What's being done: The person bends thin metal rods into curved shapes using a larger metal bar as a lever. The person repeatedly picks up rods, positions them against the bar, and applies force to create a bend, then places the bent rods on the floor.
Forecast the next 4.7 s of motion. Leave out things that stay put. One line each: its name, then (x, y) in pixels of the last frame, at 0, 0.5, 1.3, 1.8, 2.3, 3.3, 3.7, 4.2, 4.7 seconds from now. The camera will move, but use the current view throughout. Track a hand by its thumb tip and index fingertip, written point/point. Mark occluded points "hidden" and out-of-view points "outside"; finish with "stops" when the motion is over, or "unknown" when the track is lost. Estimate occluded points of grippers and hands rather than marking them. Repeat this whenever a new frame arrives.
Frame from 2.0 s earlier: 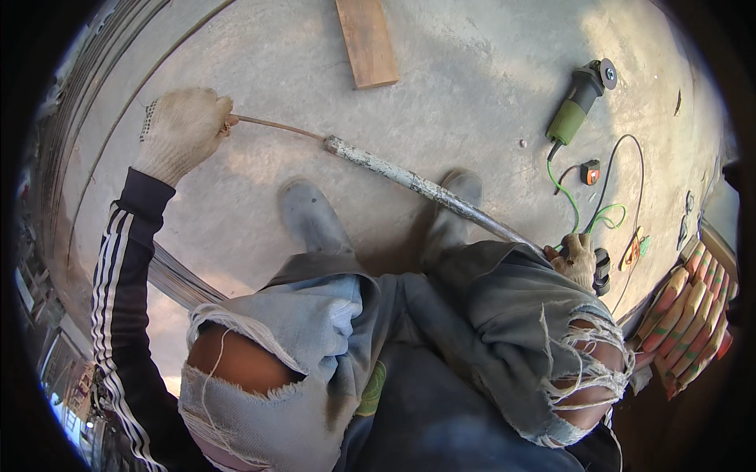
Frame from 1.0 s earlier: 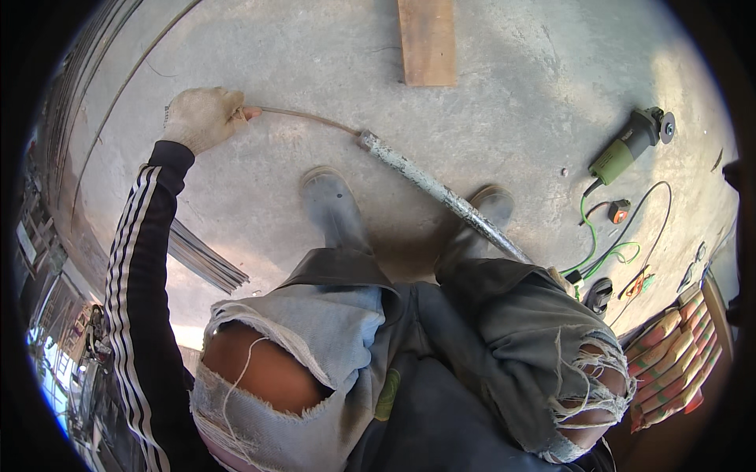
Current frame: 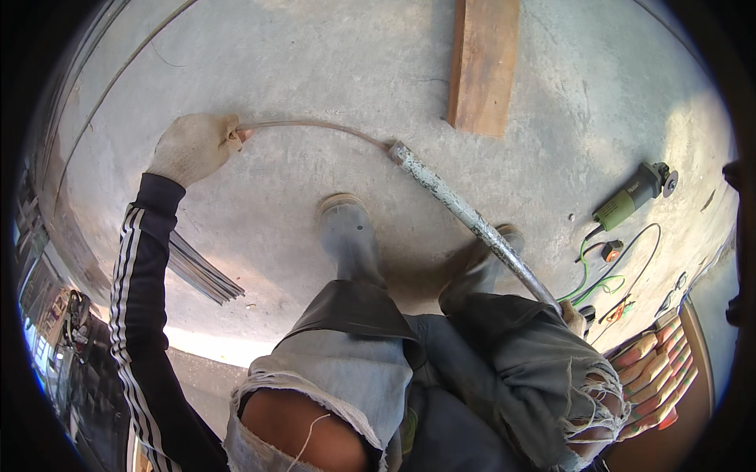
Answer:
thin metal rod: (310, 123) (318, 111) (320, 108) (263, 56) (235, 85) (235, 85) (235, 85) (252, 78) (175, 104)
metal bending bar with blue hooked tip: (487, 232) (490, 226) (471, 215) (503, 226) (486, 236) (707, 282) (729, 255) (648, 81) (555, 118)
left hand: (246, 131)/(225, 135) (257, 75)/(234, 85) (265, 66)/(241, 75) (166, 96)/(155, 112) (390, 194)/(410, 167) (562, 280)/(560, 237) (271, 55)/(293, 74) (267, 53)/(274, 59) (150, 77)/(165, 63)
right hand: (549, 315)/(559, 309) (560, 303)/(565, 298) (536, 281)/(542, 274) (548, 307)/(556, 304) (540, 306)/(548, 298) (721, 283)/(740, 241) (686, 239)/(703, 231) (579, 264)/(599, 254) (542, 286)/(557, 273)

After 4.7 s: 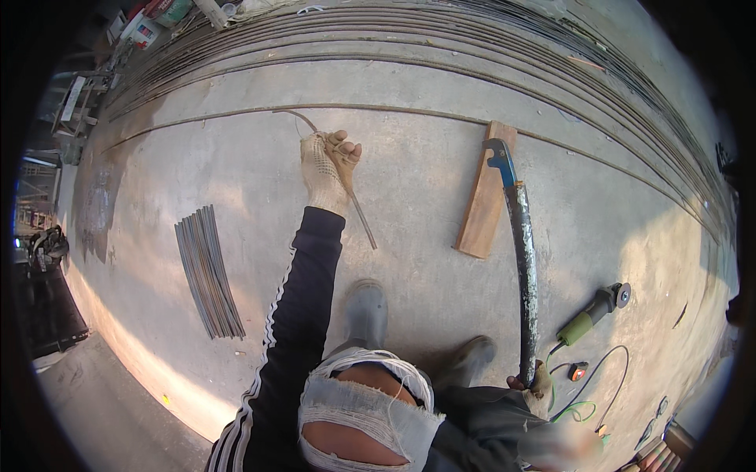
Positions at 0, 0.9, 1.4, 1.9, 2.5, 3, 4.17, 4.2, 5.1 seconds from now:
thin metal rod: (333, 159) (415, 158) (424, 173) (430, 167) (437, 174) (444, 184) (458, 143) (459, 144) (478, 130)
metal bending bar with blue hooked tip: (524, 254) (516, 266) (526, 252) (529, 257) (530, 257) (522, 266) (528, 260) (528, 261) (533, 245)
left hand: (314, 134)/(325, 134) (357, 176)/(380, 163) (378, 192)/(387, 176) (382, 186)/(392, 171) (393, 196)/(397, 184) (399, 211)/(398, 200) (374, 166)/(381, 152) (375, 164)/(383, 151) (416, 160)/(417, 157)
right hand: (511, 381)/(524, 371) (538, 394)/(524, 380) (538, 397)/(521, 380) (531, 402)/(521, 384) (525, 403)/(517, 386) (520, 405)/(514, 389) (536, 400)/(520, 388) (535, 401)/(520, 388) (529, 397)/(519, 380)

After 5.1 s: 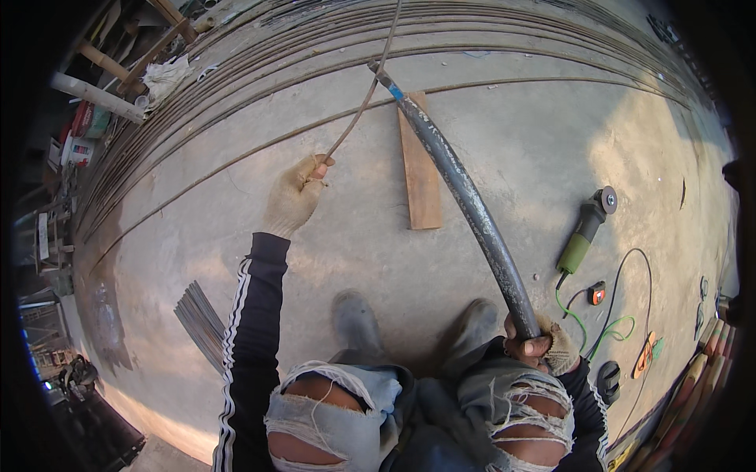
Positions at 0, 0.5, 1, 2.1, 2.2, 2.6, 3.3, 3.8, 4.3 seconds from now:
thin metal rod: (358, 114) (367, 112) (367, 110) (380, 87) (380, 89) (379, 101) (368, 111) (373, 114) (377, 99)
left hand: (324, 168)/(328, 164) (324, 175)/(326, 168) (326, 169)/(327, 159) (343, 135)/(346, 129) (343, 139)/(345, 130) (347, 147)/(346, 138) (342, 163)/(340, 155) (346, 171)/(347, 170) (338, 144)/(338, 137)

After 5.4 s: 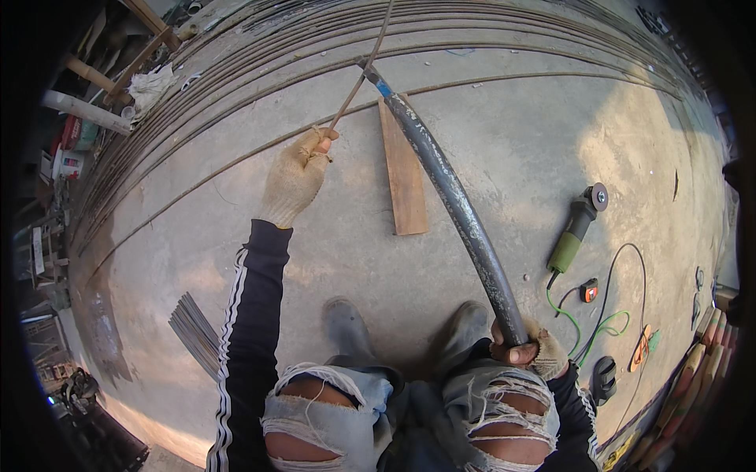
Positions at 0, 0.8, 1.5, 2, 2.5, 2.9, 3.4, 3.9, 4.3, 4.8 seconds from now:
thin metal rod: (356, 88) (362, 94) (364, 85) (357, 102) (362, 115) (358, 119) (359, 109) (358, 123) (352, 130) (349, 158)
metal bending bar with blue hooked tip: (455, 196) (459, 204) (453, 188) (453, 189) (452, 205) (449, 206) (452, 198) (472, 186) (468, 189) (464, 208)
left hand: (328, 140)/(332, 136) (338, 148)/(337, 147) (317, 164)/(322, 154) (294, 185)/(301, 175) (312, 205)/(314, 193) (312, 219)/(313, 208) (301, 210)/(306, 198) (288, 227)/(294, 223) (285, 231)/(290, 230) (289, 260)/(294, 248)

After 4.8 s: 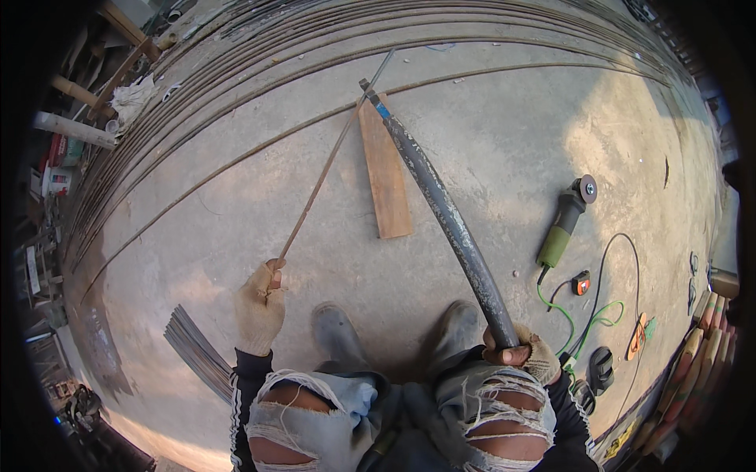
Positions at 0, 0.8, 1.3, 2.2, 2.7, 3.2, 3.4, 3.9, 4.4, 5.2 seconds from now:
thin metal rod: (327, 165) (366, 92) (359, 88) (353, 89) (349, 103) (349, 108) (340, 103) (347, 96) (356, 97) (349, 101)
metal bending bar with blue hooked tip: (446, 210) (461, 196) (455, 197) (446, 201) (444, 205) (441, 208) (435, 204) (442, 204) (448, 211) (452, 215)
left hand: (273, 272)/(278, 259) (313, 159)/(316, 147) (324, 140)/(324, 126) (336, 141)/(333, 157) (340, 150)/(340, 172) (340, 156)/(339, 175) (330, 154)/(329, 169) (334, 138)/(333, 154) (344, 137)/(342, 159) (345, 148)/(346, 167)
right hand: (500, 357)/(494, 344) (512, 354)/(502, 338) (503, 355)/(496, 338) (492, 367)/(491, 342) (492, 369)/(493, 344) (493, 368)/(496, 344) (492, 367)/(495, 344) (488, 367)/(491, 339) (485, 373)/(490, 350) (487, 376)/(490, 352)

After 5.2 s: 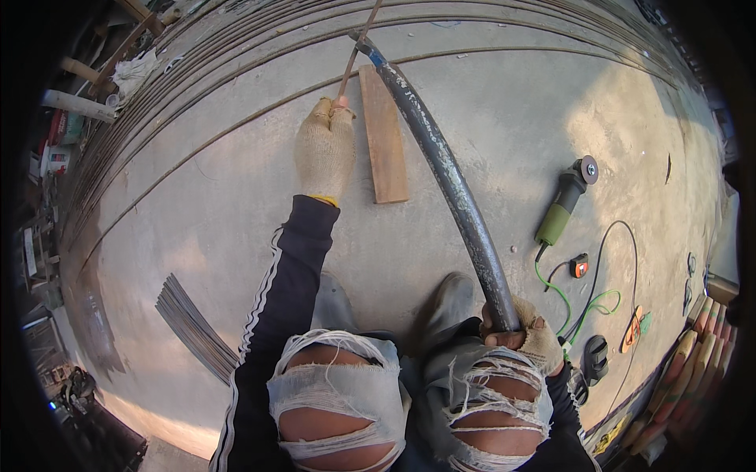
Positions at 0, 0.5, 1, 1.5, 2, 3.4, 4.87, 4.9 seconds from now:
thin metal rod: (351, 61) (333, 101) (308, 158) (297, 163) (257, 146) (317, 88) stops
metal bending bar with blue hooked tip: (450, 175) (434, 191) (470, 198) (493, 185) (492, 177) (442, 159) (437, 165) (437, 164)
left hand: (344, 105)/(344, 126) (297, 147)/(292, 153) (251, 202)/(247, 199) (298, 153)/(313, 164) (256, 137)/(268, 140) (291, 144)/(291, 174) (297, 138)/(294, 161) (297, 136)/(294, 159)
right hand: (483, 345)/(486, 321) (485, 328)/(496, 310) (507, 313)/(519, 302) (515, 300)/(526, 297) (516, 296)/(528, 293) (502, 328)/(498, 305) (479, 337)/(483, 309) (477, 337)/(483, 309)

